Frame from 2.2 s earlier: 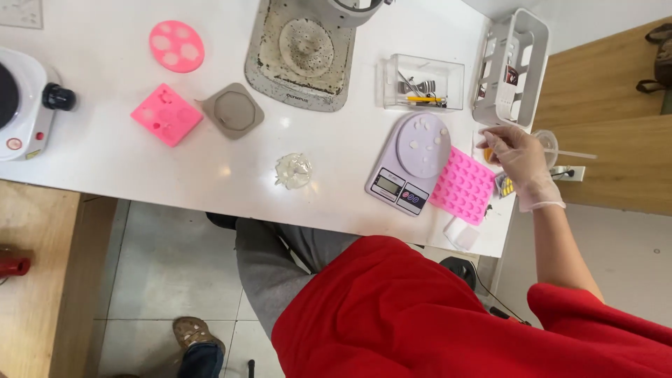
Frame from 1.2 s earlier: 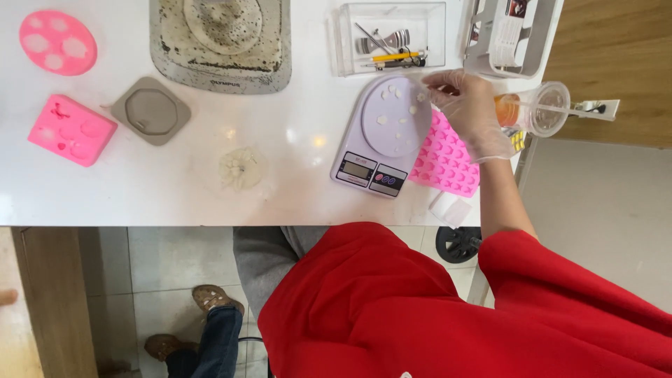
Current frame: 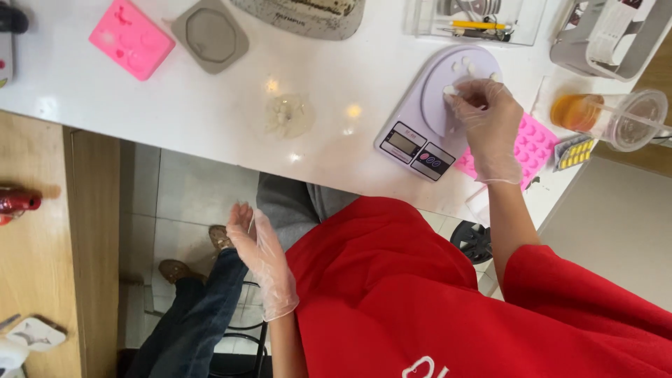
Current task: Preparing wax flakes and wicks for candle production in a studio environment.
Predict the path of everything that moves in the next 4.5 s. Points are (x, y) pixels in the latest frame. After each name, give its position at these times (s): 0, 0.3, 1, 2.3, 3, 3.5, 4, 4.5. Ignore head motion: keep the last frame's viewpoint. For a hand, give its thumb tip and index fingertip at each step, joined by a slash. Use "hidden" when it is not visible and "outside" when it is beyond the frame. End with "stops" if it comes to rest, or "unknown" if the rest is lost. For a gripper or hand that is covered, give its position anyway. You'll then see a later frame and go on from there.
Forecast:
small white wax petal: (449, 91) (451, 95) (385, 104) (509, 106) (288, 90) (288, 95) (286, 94) (285, 89)
left hand: (260, 216)/(238, 206) (256, 216)/(232, 205) (261, 216)/(237, 204) (275, 216)/(254, 202) (257, 184)/(229, 169) (249, 186)/(218, 172) stops
right hand: (451, 101)/(461, 90) (453, 99)/(464, 95) (395, 106)/(397, 99) (512, 105)/(519, 100) (296, 88)/(288, 78) (292, 98)/(285, 86) (290, 96)/(283, 84) (289, 89)/(281, 80)

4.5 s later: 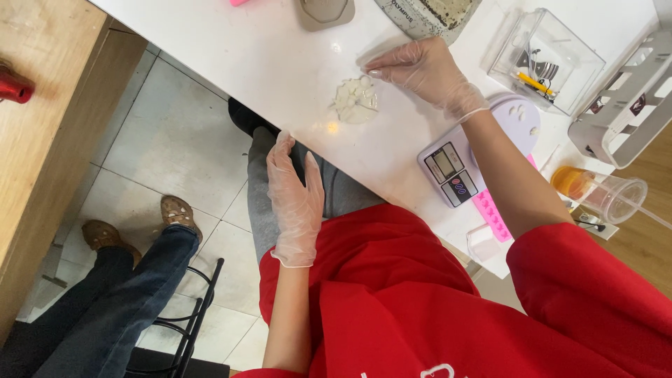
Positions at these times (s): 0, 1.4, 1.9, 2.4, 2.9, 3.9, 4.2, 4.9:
small white wax petal: (373, 73) (359, 84) (359, 85) hidden hidden hidden hidden hidden
small white wax petal: (497, 141) (497, 141) (497, 141) (497, 134) (497, 127) (404, 104) (378, 86) (387, 83)
left hand: (310, 156)/(286, 131) (309, 159)/(288, 135) (310, 160)/(289, 137) (318, 174)/(295, 148) (329, 190)/(308, 165) (310, 208)/(282, 185) (305, 206)/(277, 185) (304, 203)/(277, 182)
right hand: (377, 75)/(371, 64) (360, 89)/(374, 41) (359, 90)/(376, 43) (520, 97)/(524, 87) (505, 142)/(518, 127) (414, 115)/(414, 106) (385, 96)/(385, 89) (394, 92)/(395, 85)

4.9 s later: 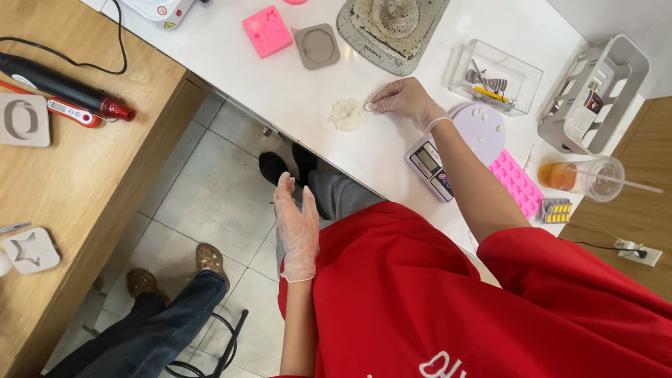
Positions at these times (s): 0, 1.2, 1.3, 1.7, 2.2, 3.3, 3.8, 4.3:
small white wax petal: (370, 107) (357, 112) (357, 112) (356, 112) hidden hidden hidden hidden
right hand: (373, 107)/(373, 103) (358, 112)/(362, 110) (358, 113)/(361, 111) (360, 113)/(362, 111) (368, 143)/(352, 111) (364, 149)/(350, 111) (367, 148)/(352, 112) (361, 143)/(349, 115)

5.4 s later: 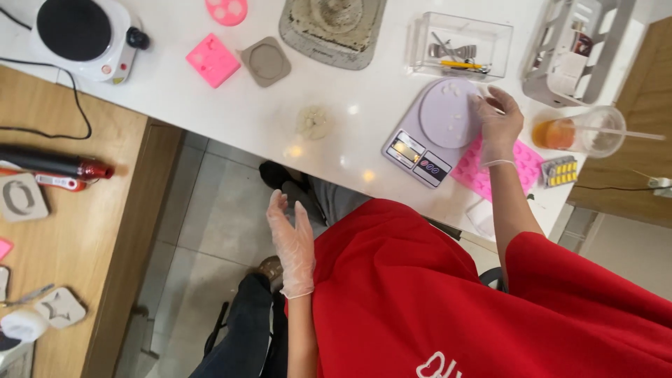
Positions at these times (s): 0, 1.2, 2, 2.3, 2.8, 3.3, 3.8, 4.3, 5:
small white wax petal: (482, 91) (338, 132) (332, 134) (332, 131) (330, 134) (329, 132) (326, 132) (326, 133) hidden
left hand: (298, 206)/(275, 193) (217, 153)/(217, 152) (216, 149)/(217, 150) (215, 149)/(218, 146) (215, 149)/(218, 148) (216, 148)/(217, 148) (217, 150)/(216, 152) (218, 150)/(216, 154) (221, 161)/(218, 160)
right hand: (477, 100)/(490, 90) (339, 137)/(340, 126) (332, 135)/(334, 130) (333, 133)/(337, 129) (331, 135)/(335, 132) (329, 134)/(344, 122) (327, 134)/(342, 123) (326, 133)/(342, 123) (333, 135)/(349, 127)

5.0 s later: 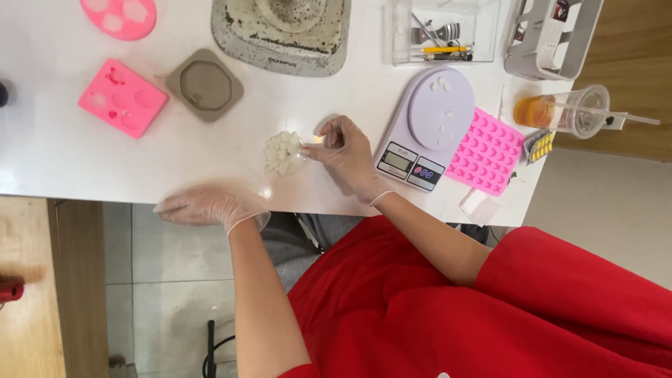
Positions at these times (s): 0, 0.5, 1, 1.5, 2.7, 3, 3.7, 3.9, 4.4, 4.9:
small white wax petal: hidden hidden hidden hidden hidden hidden (326, 126) (319, 131) (304, 156) (302, 155)
left hand: (165, 203)/(160, 199) (189, 257)/(185, 253) (219, 279)/(203, 278) (243, 295)/(217, 285) (239, 291)/(209, 285) (241, 286)/(212, 280) (257, 252)/(239, 240) (262, 243)/(246, 233) (269, 233)/(253, 224) (268, 233)/(252, 224)
right hand: (305, 150)/(323, 136) (452, 116)/(457, 108) (459, 98)/(470, 80) (444, 77)/(451, 73) (429, 67)/(436, 62) (428, 70)/(432, 66) (330, 130)/(329, 121) (324, 133)/(323, 125) (309, 162)/(309, 152) (304, 161)/(304, 151)

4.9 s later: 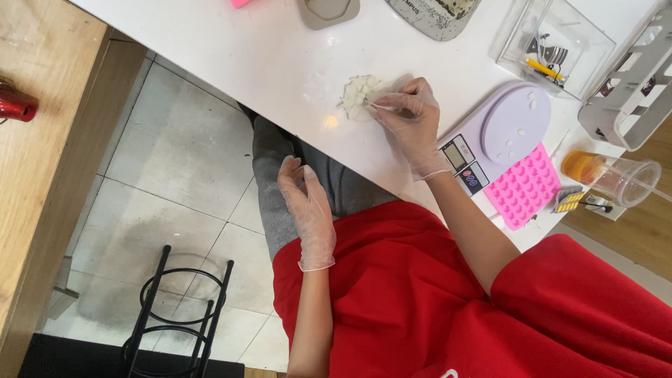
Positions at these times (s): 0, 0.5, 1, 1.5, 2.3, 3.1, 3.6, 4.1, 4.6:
right hand: (371, 114)/(377, 103) (379, 111)/(384, 98) (375, 109)/(382, 95) (375, 114)/(385, 93) (371, 114)/(384, 90) (361, 163)/(377, 145) (358, 160)/(384, 153) (354, 158)/(374, 150) (354, 160)/(371, 146)

